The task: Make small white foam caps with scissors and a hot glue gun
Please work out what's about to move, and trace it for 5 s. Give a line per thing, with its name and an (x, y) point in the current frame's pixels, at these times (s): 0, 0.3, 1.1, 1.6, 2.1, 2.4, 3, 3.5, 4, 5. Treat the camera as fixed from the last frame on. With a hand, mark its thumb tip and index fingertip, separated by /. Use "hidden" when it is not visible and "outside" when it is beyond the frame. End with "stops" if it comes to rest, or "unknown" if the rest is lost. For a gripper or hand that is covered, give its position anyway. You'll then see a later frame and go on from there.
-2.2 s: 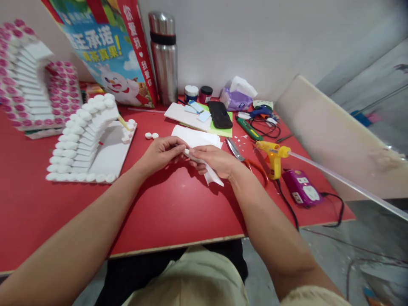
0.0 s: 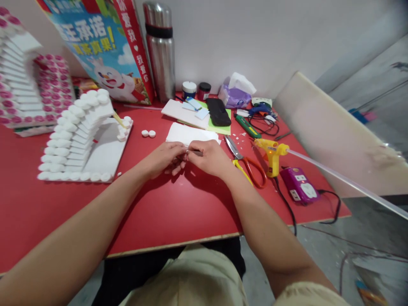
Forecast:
white tissue paper strip: (187, 149) (187, 150) (185, 151) (188, 150) (199, 172) (197, 171) (193, 171) (192, 169) (193, 168) (196, 169)
left hand: (189, 150)/(186, 158) (187, 156)/(184, 162) (186, 150)/(182, 159) (188, 150)/(184, 156) (184, 146)/(184, 155) (185, 146)/(184, 150) (187, 149)/(194, 142) (187, 141)/(191, 143) (186, 143)/(193, 143) (185, 144)/(191, 149)
right hand: (189, 154)/(191, 161) (190, 157)/(192, 163) (189, 154)/(189, 158) (188, 150)/(192, 153) (187, 147)/(191, 148) (185, 144)/(190, 148) (188, 141)/(194, 147) (186, 140)/(190, 144) (186, 141)/(188, 145) (186, 141)/(189, 148)

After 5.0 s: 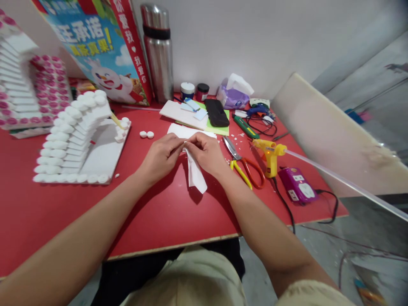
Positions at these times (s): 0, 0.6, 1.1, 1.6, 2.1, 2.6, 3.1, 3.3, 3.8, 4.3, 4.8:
white tissue paper strip: (194, 170) (195, 167) (203, 172) (201, 176) (201, 174) (202, 174) (200, 164) (201, 166) (200, 170) (199, 170) (202, 170)
left hand: (183, 144)/(189, 150) (181, 142)/(186, 149) (182, 145)/(187, 153) (183, 148)/(185, 151) (183, 146)/(191, 145) (182, 146)/(187, 151) (181, 143)/(187, 144) stops

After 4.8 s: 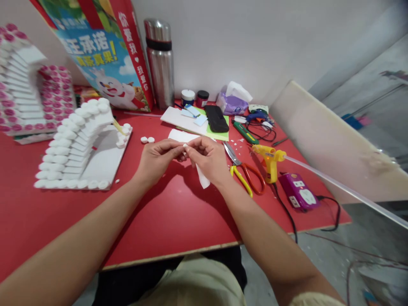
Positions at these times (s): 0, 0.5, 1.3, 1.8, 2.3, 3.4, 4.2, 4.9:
white tissue paper strip: (202, 176) (201, 173) (202, 171) (199, 174) (204, 173) (199, 173) (199, 169) (202, 162)
left hand: (185, 148)/(188, 149) (182, 148)/(186, 151) (184, 148)/(185, 148) (183, 151)/(189, 145) (186, 148)/(191, 148) (185, 152)/(194, 140) (186, 148)/(191, 146) (186, 147)/(191, 147)

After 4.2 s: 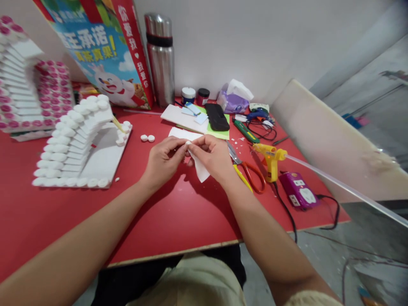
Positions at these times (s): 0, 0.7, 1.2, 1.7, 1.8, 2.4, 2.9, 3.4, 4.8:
white tissue paper strip: (200, 167) (203, 161) (201, 163) (194, 160) (192, 161) (197, 161) (196, 148) (198, 155) (194, 152)
right hand: (187, 141)/(192, 147) (188, 144)/(190, 148) (185, 142)/(193, 149) (187, 142)/(189, 148) (188, 142)/(188, 147) (187, 146)/(190, 152) (188, 145)/(191, 151) (195, 130)/(187, 147) (186, 144)/(191, 151)

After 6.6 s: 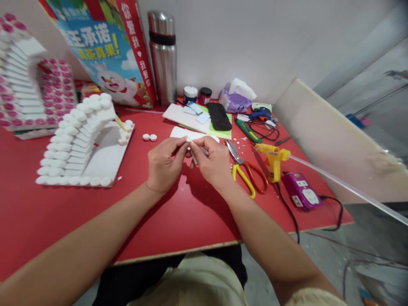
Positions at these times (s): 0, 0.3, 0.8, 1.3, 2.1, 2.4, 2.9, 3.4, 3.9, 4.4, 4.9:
left hand: (189, 147)/(192, 141) (191, 146)/(192, 143) (193, 147)/(196, 145) (187, 142)/(191, 140) (189, 143)/(191, 142) (189, 143)/(192, 141) (187, 144)/(193, 137) (191, 147)/(192, 143) (190, 143)/(189, 144) (187, 140)/(187, 143) (186, 138)/(187, 142)
right hand: (189, 144)/(191, 150) (192, 144)/(193, 150) (191, 146)/(193, 152) (202, 129)/(187, 143) (188, 145)/(182, 144) (191, 142)/(190, 148) (190, 144)/(188, 151) (190, 146)/(187, 153) (217, 139)/(211, 132) unknown

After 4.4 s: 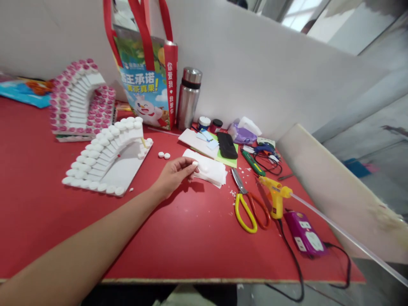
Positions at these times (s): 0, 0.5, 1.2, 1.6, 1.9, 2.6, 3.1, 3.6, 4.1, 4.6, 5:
left hand: (197, 164)/(196, 166) (197, 162)/(197, 165) (194, 163)/(190, 167) (201, 169)/(198, 171) (201, 169)/(199, 171) (201, 167)/(198, 164) (198, 168)/(202, 165) (201, 172)/(205, 170) (202, 168)/(203, 169) (199, 172)/(202, 171) (196, 172)/(198, 173)

